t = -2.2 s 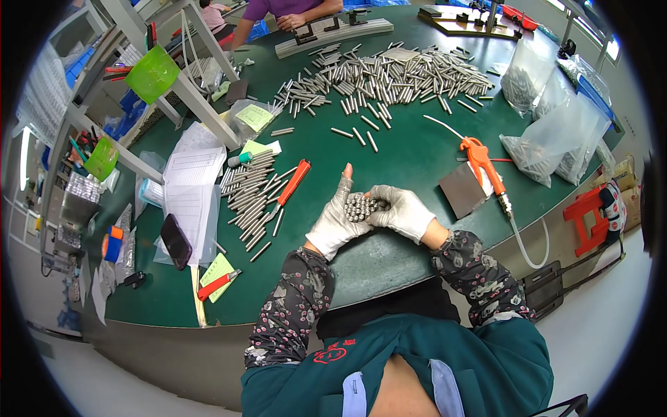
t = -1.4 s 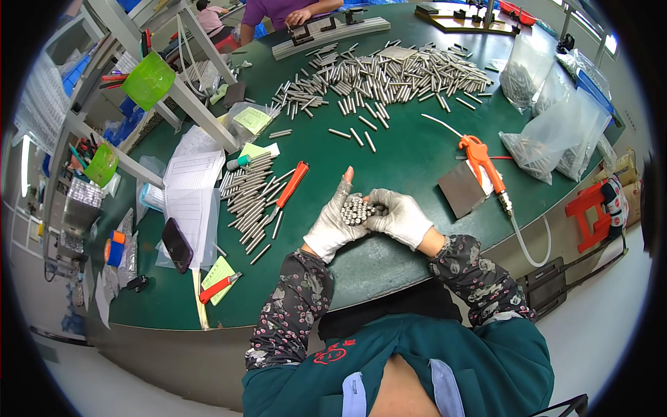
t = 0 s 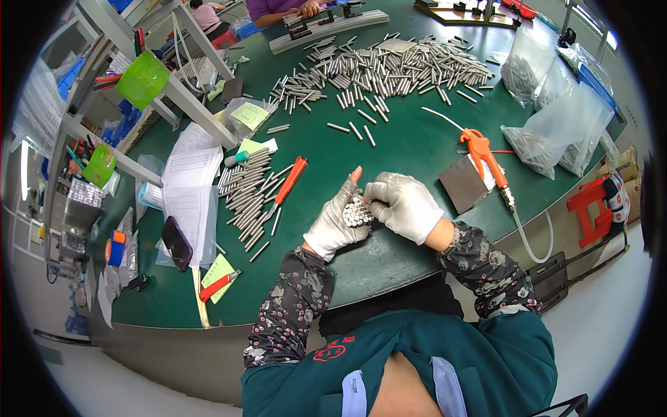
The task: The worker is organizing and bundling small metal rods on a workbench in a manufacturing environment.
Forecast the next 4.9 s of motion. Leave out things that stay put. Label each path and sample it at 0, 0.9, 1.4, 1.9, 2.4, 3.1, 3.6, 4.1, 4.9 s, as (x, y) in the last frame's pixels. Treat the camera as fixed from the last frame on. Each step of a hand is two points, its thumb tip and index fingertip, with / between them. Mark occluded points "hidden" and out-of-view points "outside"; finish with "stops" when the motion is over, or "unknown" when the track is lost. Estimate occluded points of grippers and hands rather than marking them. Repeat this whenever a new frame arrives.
right hand: (373, 206)/(370, 197) (366, 201)/(364, 196) (369, 199)/(366, 194) (368, 191)/(364, 183) (365, 203)/(366, 196) (366, 206)/(362, 195) (377, 185)/(382, 178) (375, 189)/(386, 181) (377, 190)/(390, 182)

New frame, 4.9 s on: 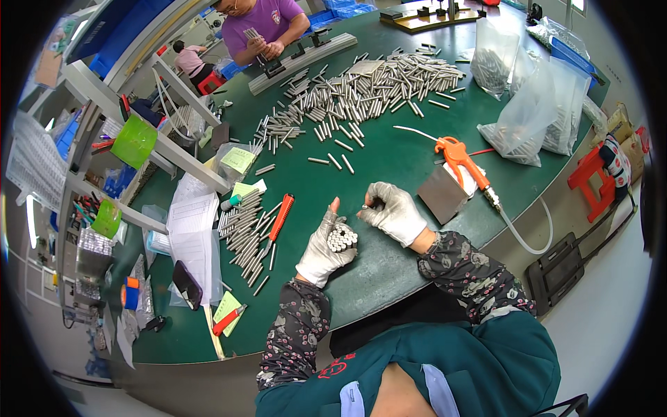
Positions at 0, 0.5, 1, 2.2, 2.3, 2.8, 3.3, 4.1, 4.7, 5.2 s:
bundle of small metal rods: (341, 239) (341, 238) (341, 237) (341, 238) (341, 238) (357, 229) (361, 228) (354, 235) (356, 236) (362, 230)
flat metal file with red handle: (476, 152) (476, 152) (476, 152) (476, 152) (476, 152) (476, 152) (476, 152) (476, 152) (443, 158) (415, 162)
left hand: (355, 253)/(335, 199) (354, 252)/(334, 200) (355, 250)/(335, 200) (357, 254)/(329, 198) (358, 254)/(329, 198) (379, 243)/(339, 189) (383, 245)/(334, 190) (370, 244)/(342, 194) stops
right hand: (360, 215)/(371, 205) (359, 224)/(355, 218) (361, 238)/(354, 230) (357, 238)/(356, 232) (359, 238)/(357, 232) (373, 234)/(370, 222) (373, 235)/(367, 219) (421, 211)/(415, 194) (466, 147)/(464, 145) (446, 172)/(437, 166)

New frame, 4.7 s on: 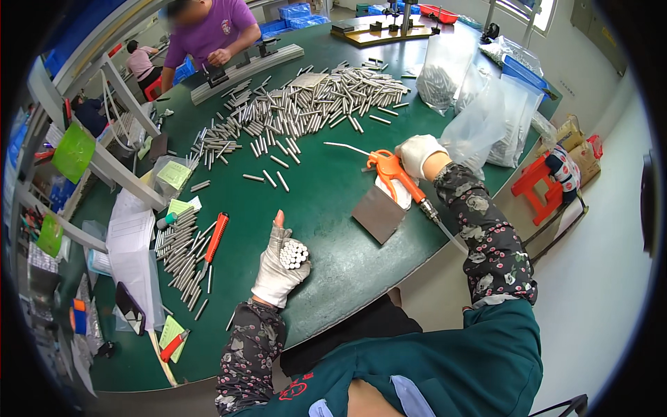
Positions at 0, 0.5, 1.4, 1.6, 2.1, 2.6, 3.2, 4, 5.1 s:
flat metal file with red handle: (380, 175) (349, 180) (317, 236) (313, 228) (319, 209) (314, 217) (311, 215) (307, 225) (324, 219)
right hand: (408, 161)/(405, 159) (386, 188)/(376, 181) (331, 221)/(339, 214) (330, 216)/(336, 209) (327, 207)/(332, 200) (330, 209)/(335, 202) (324, 208)/(328, 201) (323, 215)/(329, 208) (335, 215)/(337, 209)

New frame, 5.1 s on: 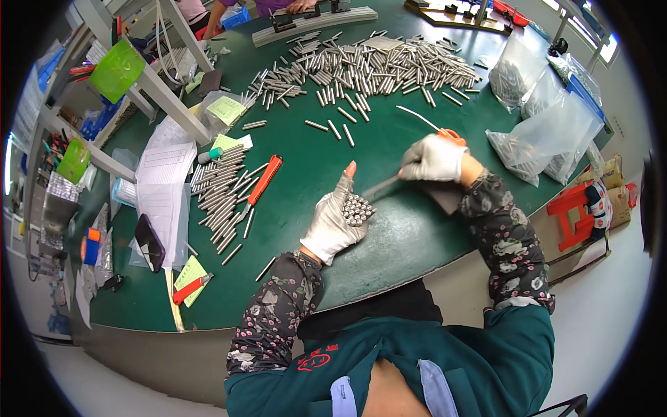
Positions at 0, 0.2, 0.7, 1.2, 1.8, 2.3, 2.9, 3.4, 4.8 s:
flat metal file with red handle: (388, 182) (381, 197) (377, 208) (385, 185) (370, 194) (379, 166) (376, 183) hidden hidden
right hand: (398, 181)/(398, 176) (398, 190)/(399, 186) (399, 188)/(399, 182) (400, 179)/(403, 174) (389, 179)/(395, 173) (396, 169)/(397, 164) (398, 189)/(393, 182) (359, 198)/(355, 193) (364, 195)/(359, 189)

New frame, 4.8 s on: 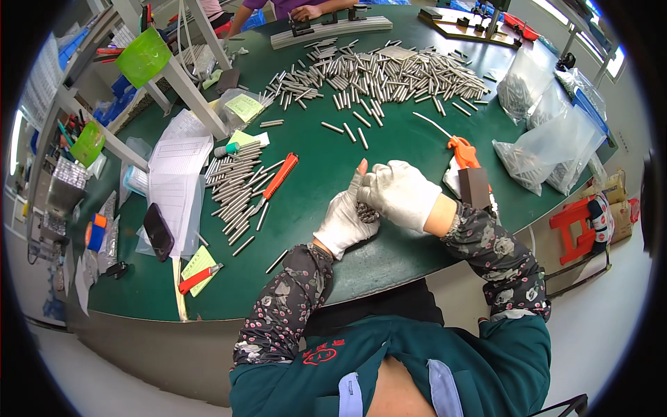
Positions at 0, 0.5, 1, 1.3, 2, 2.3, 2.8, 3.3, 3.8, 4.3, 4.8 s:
bundle of small metal rods: (367, 213) (368, 214) (370, 209) (380, 206) (368, 213) (372, 207) (366, 206) stops
small metal rod: hidden hidden hidden (345, 187) (241, 239) stops
left hand: (376, 216)/(362, 160) (377, 215)/(361, 159) (377, 216)/(365, 161) (380, 218)/(373, 165) (369, 211)/(364, 159) (380, 220)/(363, 160) (380, 228)/(351, 159) (380, 230)/(357, 160) (379, 204)/(360, 165) (355, 174)/(378, 174) (378, 206)/(352, 157)
right hand: (378, 196)/(373, 190) (375, 200)/(371, 188) (380, 201)/(380, 188) (371, 175)/(372, 167) (351, 198)/(349, 183) (381, 227)/(380, 195) (369, 222)/(370, 191) (376, 221)/(368, 188) (370, 201)/(367, 197) (365, 200)/(362, 194) (366, 196)/(364, 188)

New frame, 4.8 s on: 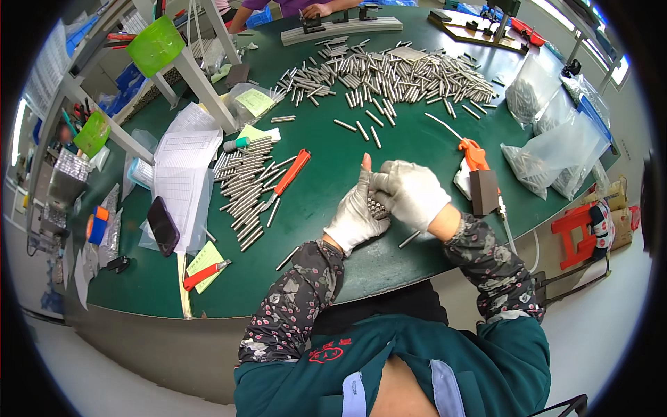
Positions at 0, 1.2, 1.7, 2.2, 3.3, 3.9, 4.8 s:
bundle of small metal rods: (377, 205) (387, 204) (401, 200) (385, 204) (375, 213) (375, 217) hidden
small metal rod: hidden (380, 184) (329, 203) (283, 221) stops
left hand: (390, 205)/(365, 155) (391, 218)/(373, 155) (406, 207)/(401, 169) (389, 218)/(385, 161) (388, 237)/(356, 168) (384, 226)/(372, 174) (401, 203)/(380, 165)
right hand: (379, 194)/(378, 186) (391, 175)/(391, 166) (266, 216)/(262, 210) (422, 230)/(417, 218) (381, 225)/(376, 200) (361, 228)/(369, 201) (358, 185)/(370, 180)

